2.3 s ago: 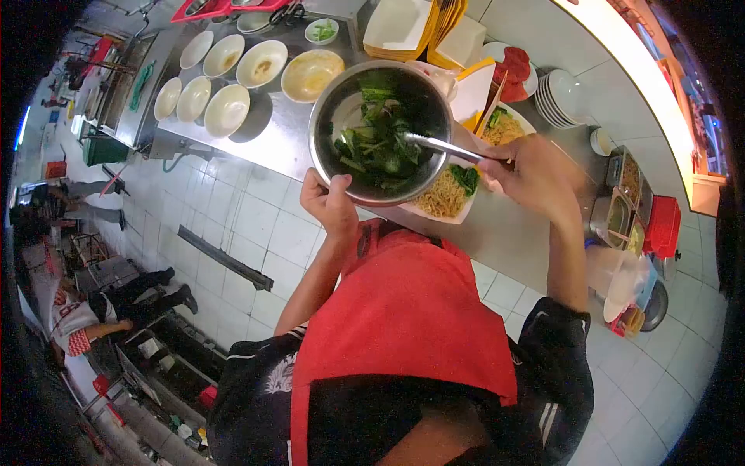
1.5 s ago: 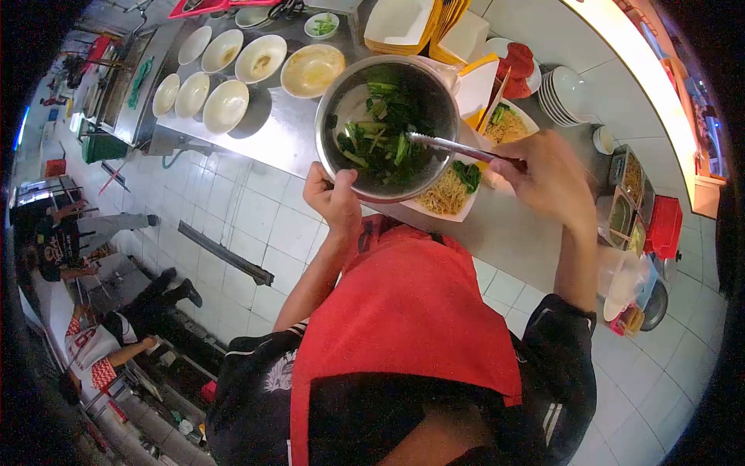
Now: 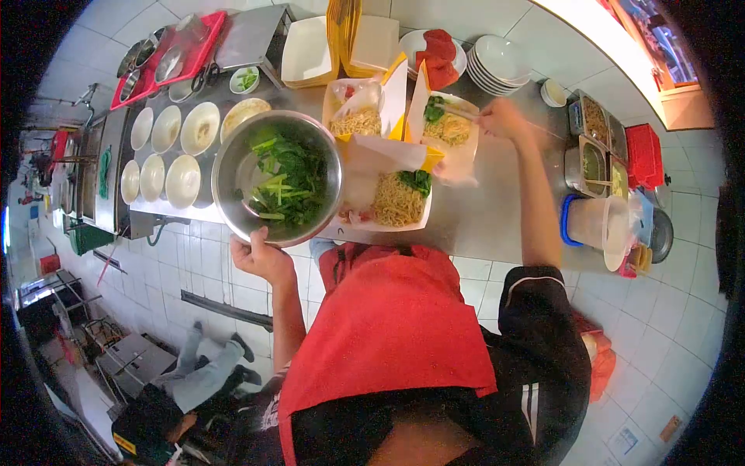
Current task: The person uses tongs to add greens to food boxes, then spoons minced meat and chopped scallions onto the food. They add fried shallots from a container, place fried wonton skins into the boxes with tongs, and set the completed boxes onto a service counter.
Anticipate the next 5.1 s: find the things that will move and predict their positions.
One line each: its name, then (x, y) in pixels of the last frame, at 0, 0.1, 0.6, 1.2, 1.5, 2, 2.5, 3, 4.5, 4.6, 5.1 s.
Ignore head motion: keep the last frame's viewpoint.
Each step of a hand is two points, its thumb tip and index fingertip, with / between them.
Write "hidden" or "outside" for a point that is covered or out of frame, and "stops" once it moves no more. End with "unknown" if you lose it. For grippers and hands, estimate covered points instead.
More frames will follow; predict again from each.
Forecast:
steel bowl of greens: (277, 178) (278, 179) (275, 172) (268, 143) (251, 125) (245, 116) (255, 106) (263, 108) stops
metal tongs: (463, 113) (460, 109) (469, 98) (303, 156) (303, 117) (367, 117) (272, 121) (294, 108) (277, 134) (276, 122) (303, 104)
left hand: (261, 229)/(254, 233) (259, 229)/(254, 234) (258, 223)/(254, 234) (237, 188)/(228, 202) (224, 159)/(218, 165) (218, 146)/(213, 147) (227, 136)/(218, 144) stops
right hand: (479, 120)/(485, 124) (475, 119)/(481, 123) (500, 120)/(500, 113) (330, 163)/(339, 156) (332, 124)/(346, 128) (384, 112)/(391, 115) (282, 129)/(301, 128) (303, 118)/(317, 116) (287, 139)/(299, 137) (284, 128)/(303, 124) (314, 111)/(328, 111)

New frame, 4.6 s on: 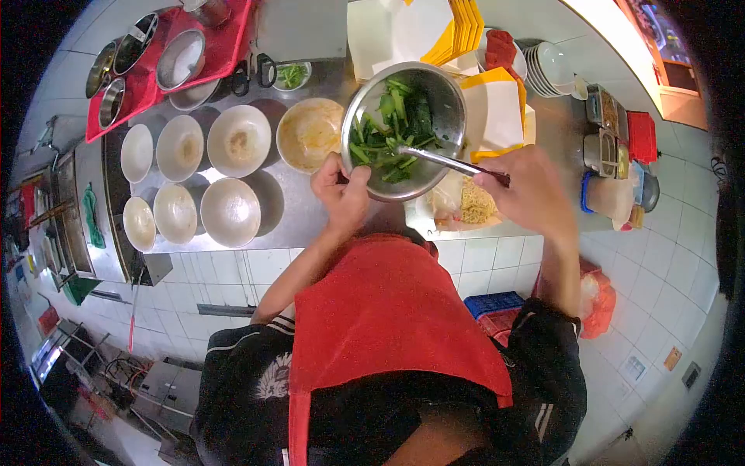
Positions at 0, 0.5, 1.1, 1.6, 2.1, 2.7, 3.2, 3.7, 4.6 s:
steel bowl of greens: (404, 132) (404, 133) (380, 123) (365, 119) (398, 126) (400, 125) (378, 118) (361, 112) (303, 13)
metal tongs: (452, 164) (469, 143) (536, 141) (511, 133) (434, 159) (421, 150) (501, 139) (506, 127) outside
left hand: (362, 165)/(347, 182) (360, 167)/(346, 183) (341, 160)/(331, 173) (329, 159)/(320, 168) (355, 161)/(342, 176) (356, 160)/(342, 174) (339, 156)/(329, 166) (322, 152)/(312, 163) (298, 61)/(291, 55)
right hand: (481, 181)/(491, 175) (497, 161)/(503, 159) (566, 172)/(567, 171) (534, 147)/(545, 147) (460, 177)/(474, 172) (455, 170)/(461, 163) (537, 156)/(536, 152) (530, 149)/(538, 139) (614, 183)/(608, 181)

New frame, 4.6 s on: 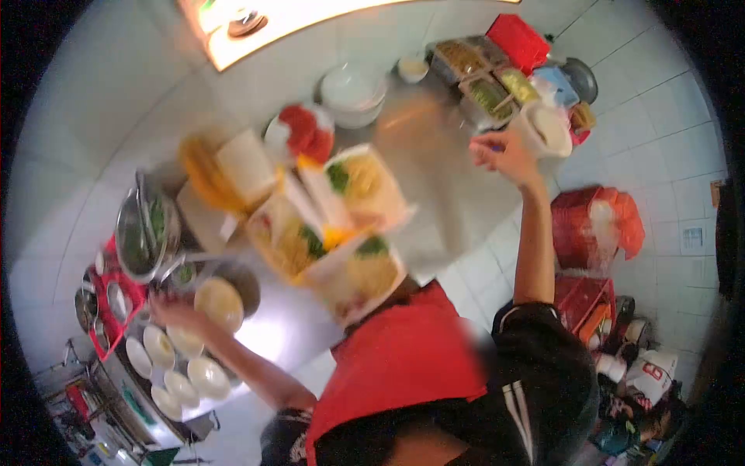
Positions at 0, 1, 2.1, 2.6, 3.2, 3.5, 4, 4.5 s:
square steel pan of minced meat: (459, 59) (449, 65) (441, 148) (297, 363) (302, 359) (299, 352) stops
round metal serving spoon: hidden hidden (469, 156) (335, 372) (320, 348) (335, 328) (387, 279) (338, 313)
left hand: (153, 294)/(152, 287) (433, 68)/(428, 75) (401, 182)/(402, 176) (297, 382)/(297, 373) (305, 370)/(306, 365) (301, 365)/(303, 363) stops
right hand: (474, 147)/(474, 146) (505, 161)/(499, 165) (506, 167)/(505, 115) (366, 362)/(359, 361) (328, 343)/(325, 339) (342, 326)/(342, 326) (399, 283)/(401, 279) (357, 318)/(353, 314)

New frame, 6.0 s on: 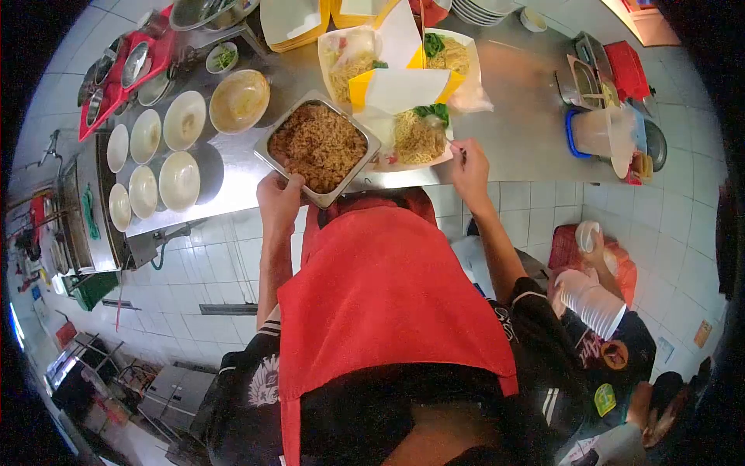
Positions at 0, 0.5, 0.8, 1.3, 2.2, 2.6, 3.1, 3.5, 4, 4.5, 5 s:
square steel pan of minced meat: (318, 148) (302, 129) (292, 111) (281, 99) (281, 93) (279, 92) (278, 94) (279, 93) (269, 96) (272, 83) (292, 48)
round metal serving spoon: (443, 139) (317, 136) (325, 109) (368, 35) (303, 100) (318, 73) (290, 86) (333, 45) (363, 44) (295, 57) (338, 39)
left hand: (300, 177)/(301, 175) (288, 157)/(291, 159) (278, 138)/(281, 142) (266, 126)/(269, 126) (268, 118)/(272, 119) (264, 120)/(268, 122) (268, 120)/(272, 122) (262, 121)/(267, 122) (253, 123)/(257, 124) (259, 113)/(262, 115) (270, 74)/(277, 77)
right hand: (455, 146)/(456, 147) (338, 138)/(338, 140) (340, 103)/(340, 108) (384, 36)/(389, 35) (320, 92)/(323, 95) (332, 61)/(334, 66) (303, 85)/(303, 83) (348, 36)/(351, 39) (386, 43)/(387, 40) (322, 58)/(320, 52) (358, 29)/(358, 37)

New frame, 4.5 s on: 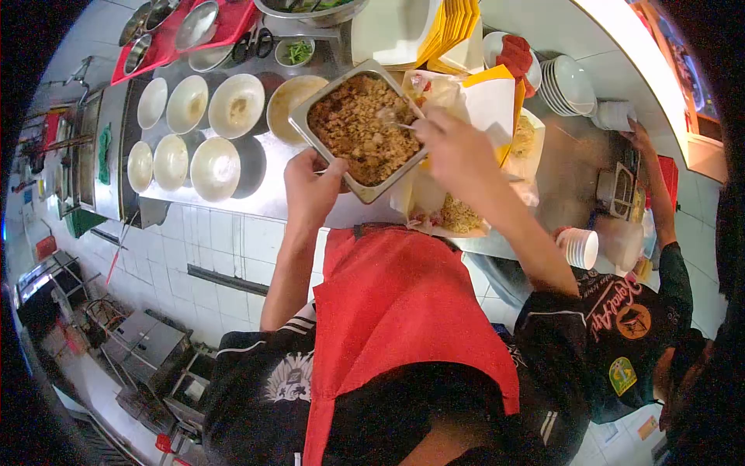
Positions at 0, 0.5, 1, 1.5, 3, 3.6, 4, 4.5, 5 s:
square steel pan of minced meat: (362, 129) (407, 117) (476, 91) (492, 95) (482, 107) (505, 127) (581, 181) (620, 182) (618, 156)
round metal serving spoon: (402, 123) (448, 120) (576, 133) (572, 131) (532, 136) (545, 142) (614, 201) (625, 204) (624, 170)
square steel pan of chopped scallions: (618, 190) (618, 190) (618, 190) (618, 190) (618, 190) (618, 190) (618, 190) (606, 177) (588, 191)
small metal spoon: (620, 199) (620, 199) (620, 199) (620, 199) (620, 199) (620, 199) (620, 199) (617, 191) (597, 187)
left hand: (341, 159)/(342, 159) (375, 137)/(377, 137) (425, 108)/(422, 103) (437, 112)/(437, 105) (429, 122)/(427, 120) (438, 136)/(437, 129) (530, 174)/(526, 166) (606, 170)/(602, 168) (609, 149)/(606, 149)
right hand: (428, 139)/(429, 131) (470, 121)/(464, 124) (584, 146)/(581, 145) (577, 149)/(578, 147) (536, 158)/(539, 151) (544, 156)/(546, 157) (605, 204)/(608, 198) (584, 186)/(589, 184) (561, 210)/(561, 208)

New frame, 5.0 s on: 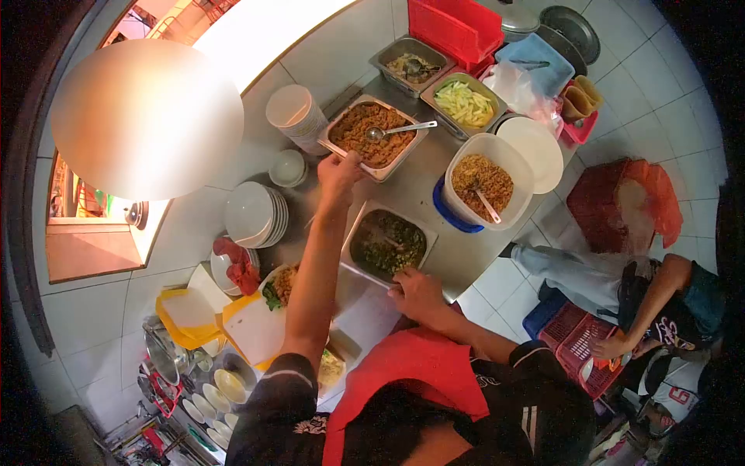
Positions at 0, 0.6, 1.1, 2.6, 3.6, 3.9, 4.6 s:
square steel pan of minced meat: (372, 135) (377, 115) stops
round metal serving spoon: (400, 129) (405, 114) stops
square steel pan of chopped scallions: (388, 243) (381, 254) (382, 309) (253, 458) (237, 459) (224, 443) (212, 433)
small metal spoon: (382, 234) (376, 247) (372, 303) (313, 418) (250, 446) (226, 438) (223, 394)
left hand: (354, 153)/(356, 155) (360, 178)/(349, 177) (357, 321)/(356, 313) (255, 451)/(255, 451) (242, 450)/(249, 452) (229, 436)/(238, 442) (221, 429)/(224, 431)
right hand: (393, 292)/(398, 283) (392, 302)/(395, 292) (376, 292)/(381, 291) (323, 405)/(327, 403) (263, 427)/(260, 424) (234, 418)/(235, 413) (235, 382)/(235, 382)

